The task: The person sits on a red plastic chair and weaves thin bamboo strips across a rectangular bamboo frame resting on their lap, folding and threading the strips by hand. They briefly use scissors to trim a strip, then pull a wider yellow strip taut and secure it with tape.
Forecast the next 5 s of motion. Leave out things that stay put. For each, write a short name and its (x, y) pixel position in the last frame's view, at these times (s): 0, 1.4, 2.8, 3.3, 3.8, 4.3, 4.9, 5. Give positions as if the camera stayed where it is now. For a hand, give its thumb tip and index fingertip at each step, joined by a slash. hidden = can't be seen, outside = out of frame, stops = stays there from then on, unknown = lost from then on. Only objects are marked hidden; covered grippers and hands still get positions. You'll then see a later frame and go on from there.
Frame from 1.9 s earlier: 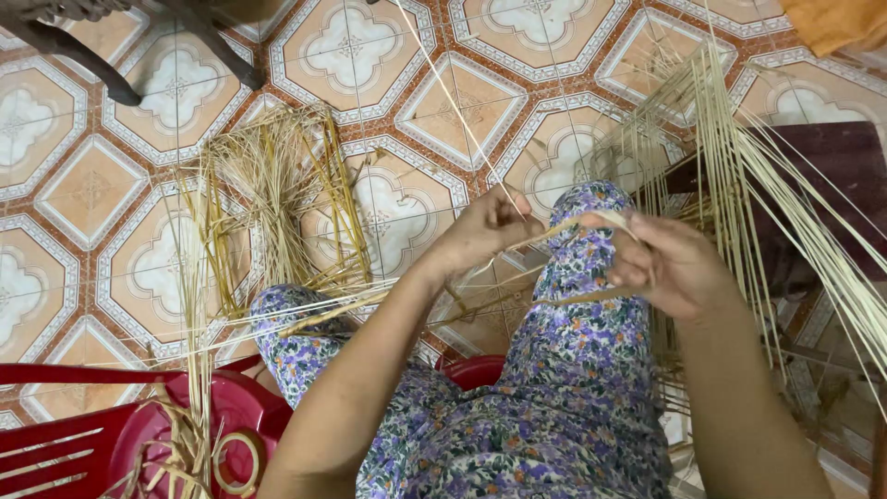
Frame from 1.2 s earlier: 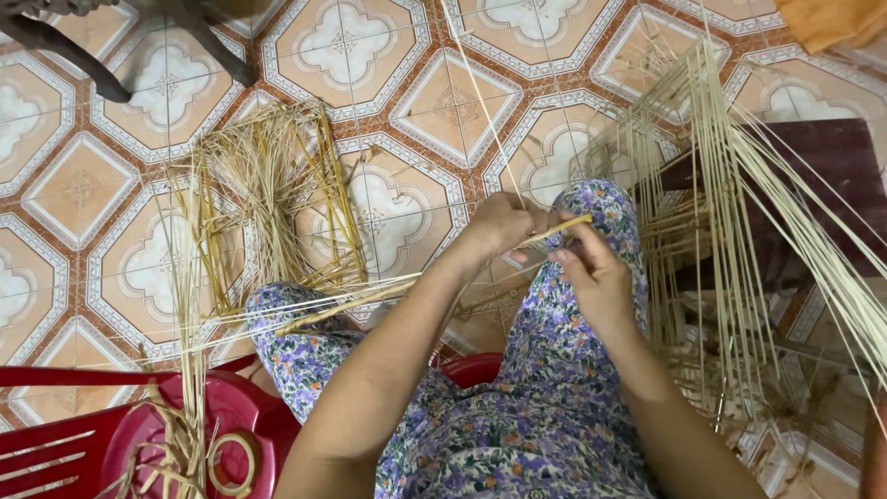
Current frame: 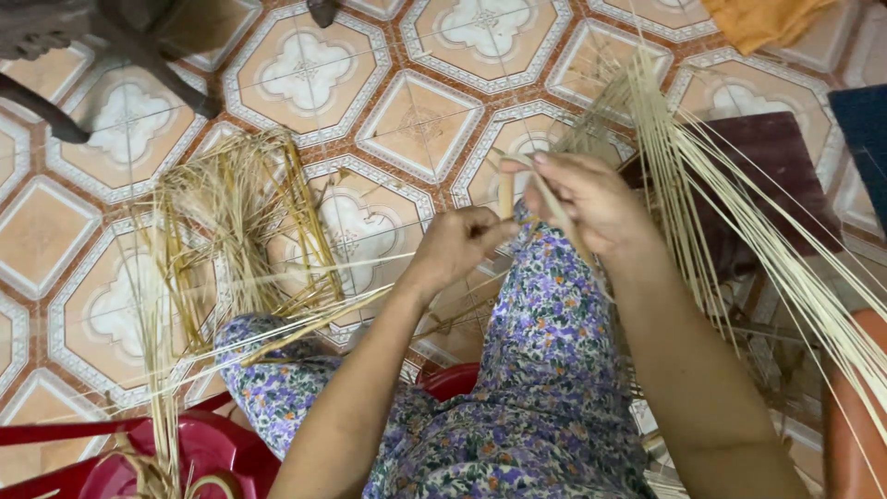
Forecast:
flat tan binding strip: (547, 197) (495, 203) (489, 181) (531, 239) (598, 259) (598, 220) (544, 253) (556, 255)
left hand: (511, 232)/(499, 242) (511, 232)/(508, 232) (529, 220)/(519, 216) (520, 226)/(526, 235) (517, 242)/(527, 227) (531, 243)/(527, 221) (530, 241)/(532, 243) (520, 247)/(532, 231)
right hand: (538, 157)/(511, 165) outside (564, 221)/(559, 214) (538, 260)/(538, 234) (583, 251)/(583, 250) (582, 169)/(548, 170) (554, 267)/(542, 264) (570, 261)/(555, 266)

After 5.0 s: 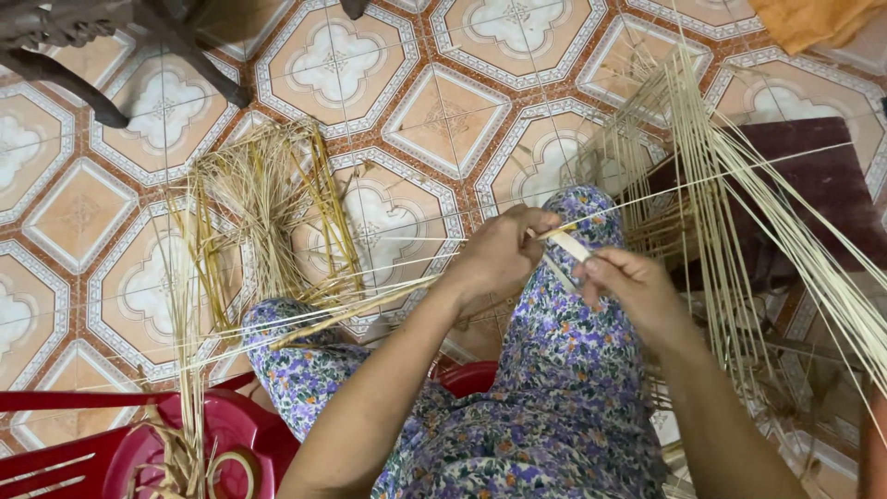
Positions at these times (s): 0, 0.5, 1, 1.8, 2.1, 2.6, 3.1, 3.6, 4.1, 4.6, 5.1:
flat tan binding strip: (579, 255) (609, 75) (562, 256) (637, 260) (618, 190) (573, 193) (617, 233) (559, 204) (563, 268) (601, 367) (574, 319)
left hand: (542, 245)/(555, 229) (550, 216)/(538, 214) (549, 215)/(536, 225) (546, 199)/(546, 213) (565, 217)/(542, 216) (550, 224)/(553, 229) (561, 210)/(557, 216) (555, 228)/(552, 220) (568, 227)/(552, 231) (584, 250)/(611, 218) (587, 248)/(601, 212)
right hand: (593, 261)/(577, 266) (625, 199)/(596, 212) (568, 273)/(557, 274) (621, 214)/(586, 213) (607, 179)/(562, 191) (563, 262)/(565, 243) (614, 225)/(609, 220) (564, 211)/(557, 200) (578, 268)/(569, 269) (585, 290)/(573, 279) (571, 319)/(558, 326)

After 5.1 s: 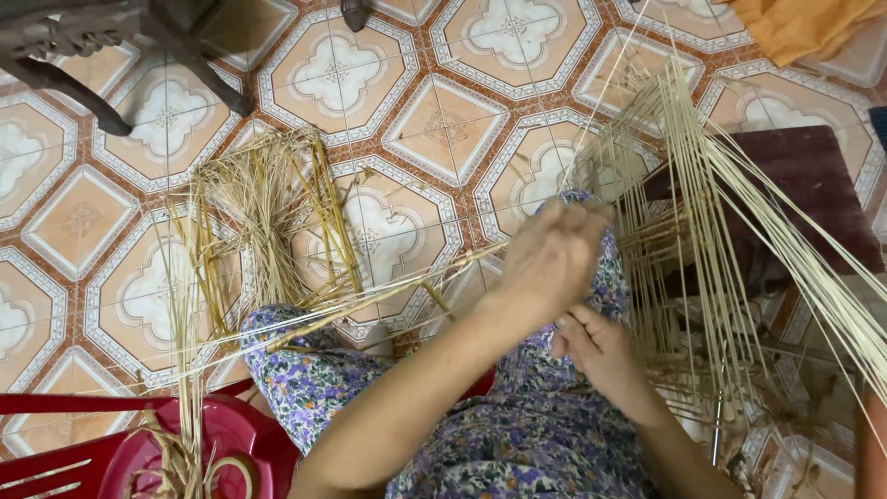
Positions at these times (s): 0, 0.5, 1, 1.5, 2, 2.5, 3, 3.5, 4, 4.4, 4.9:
rectangular yellow frame with thin bamboo strips: (435, 284) (437, 285) (432, 286) (430, 286) (431, 286) (435, 283) (441, 279) (414, 292) stops
flat tan binding strip: (568, 319) (613, 233) (564, 218) (558, 226) (607, 260) (685, 235) (680, 177) (518, 93) (499, 110) (511, 103) (514, 114)
black-handled scissors: hidden hidden hidden hidden hidden hidden hidden (756, 256) (784, 311) (799, 309) (626, 259)
left hand: (579, 248)/(592, 212) (557, 230)/(542, 228) (548, 228)/(534, 206) (557, 240)/(547, 241) (556, 247)/(551, 230) (551, 240)/(576, 199) (571, 210)/(574, 206) (553, 191)/(550, 206) (548, 187)/(546, 202) (547, 184)/(548, 182) (551, 190)/(547, 183)
right hand: (565, 319)/(552, 326) (637, 234)/(629, 230) (561, 211)/(554, 192) (575, 236)/(570, 234) (622, 241)/(621, 257) (689, 229)/(686, 247) (745, 252)/(724, 245) (742, 271)/(760, 272) (781, 306)/(782, 296) (805, 391)/(807, 313) (647, 317)/(661, 244)

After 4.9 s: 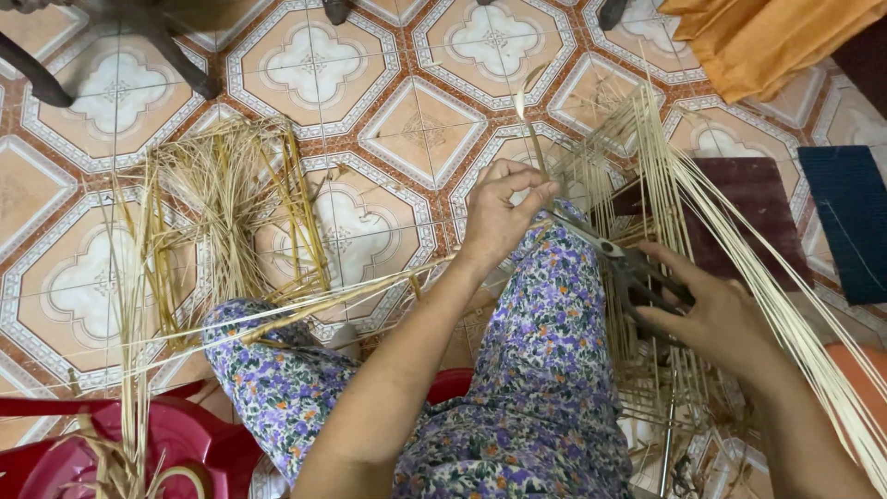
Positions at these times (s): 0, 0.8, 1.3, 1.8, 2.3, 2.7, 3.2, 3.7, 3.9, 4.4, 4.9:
rectangular yellow frame with thin bamboo strips: (413, 286) (413, 286) (413, 286) (413, 286) (405, 285) (392, 289) (401, 297) (375, 310) (387, 308) (423, 302) (444, 340)
flat tan binding strip: (524, 114) (504, 113) (508, 113) (594, 135) (528, 174) (469, 227) (464, 204) (457, 202) (460, 203) (463, 219) (483, 286)
black-handled scissors: (617, 261) (732, 334) (706, 257) hidden hidden hidden hidden hidden hidden hidden hidden
left hand: (554, 191)/(549, 183) (534, 174)/(542, 171) (527, 179)/(531, 170) (573, 215)/(572, 206) (399, 258)/(389, 273) (422, 229)/(417, 222) (321, 246)/(276, 254) (246, 332)/(223, 381) (296, 269)/(286, 317) (396, 255)/(396, 276) (453, 317)/(449, 339)
right hand: (635, 315)/(649, 248) (743, 341)/(741, 325) (706, 268)/(720, 262) (580, 189)/(561, 182) (508, 198)/(531, 215) (446, 226)/(469, 245) (463, 231)/(467, 226) (459, 232)/(476, 237) (464, 231)/(475, 236) (465, 247)/(479, 238) (483, 310)/(475, 298)

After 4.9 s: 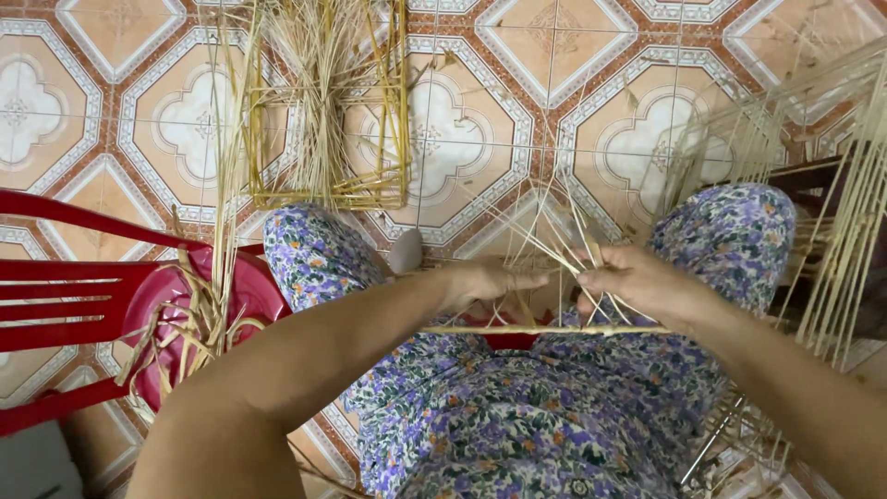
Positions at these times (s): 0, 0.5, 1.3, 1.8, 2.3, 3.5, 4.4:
rectangular yellow frame with thin bamboo strips: (541, 298) (519, 221) (516, 163) (520, 141) (526, 149) (523, 188) (515, 169)
flat tan binding strip: (589, 252) (583, 297) (518, 216) (520, 200) (530, 173) (537, 196) (492, 191)
left hand: (547, 275)/(531, 296) (519, 304)/(516, 307) (499, 179)/(502, 191) (561, 137)/(493, 138) (552, 83)/(517, 147) (528, 146)/(508, 154) (475, 181)/(472, 202)
right hand: (584, 278)/(573, 262) (576, 347)/(567, 313) (504, 227)/(521, 228) (508, 206)/(520, 204) (527, 181)/(534, 178) (549, 187)/(544, 202) (496, 186)/(503, 196)

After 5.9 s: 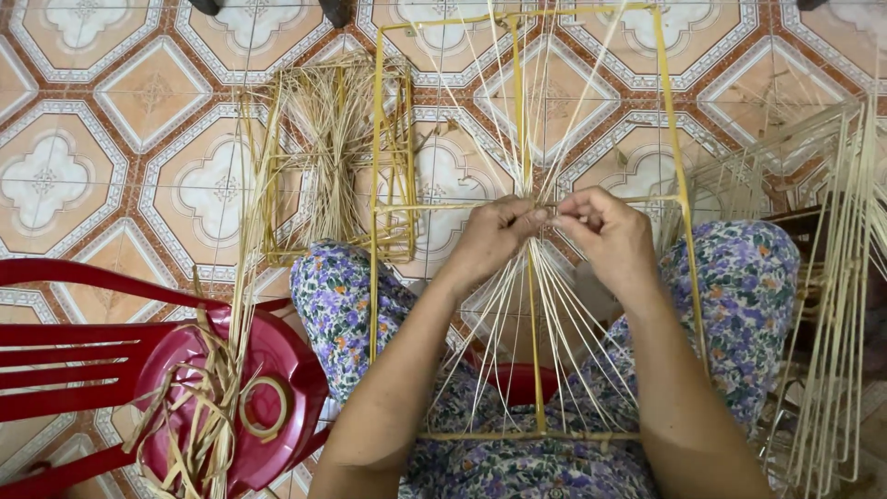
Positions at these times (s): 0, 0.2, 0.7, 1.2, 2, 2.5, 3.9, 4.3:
rectangular yellow frame with thin bamboo strips: (528, 222) (531, 220) (530, 217) (531, 217) (526, 218) (526, 218) (523, 167) (517, 165)
flat tan binding strip: (545, 211) (539, 226) (535, 207) (538, 221) (549, 209) (596, 203) hidden hidden
left hand: (546, 219)/(548, 220) (539, 228)/(545, 225) (531, 223)/(527, 215) (525, 231)/(516, 231) (475, 228)/(473, 229) (532, 255)/(479, 227) (542, 185)/(554, 205) (468, 287)/(449, 253)
right hand: (557, 218)/(561, 206) (553, 233)/(552, 224) (543, 216)/(531, 200) (555, 215)/(557, 210) (571, 197)/(565, 199) (615, 190)/(610, 192) (514, 303)/(521, 283) (500, 265)/(495, 257)

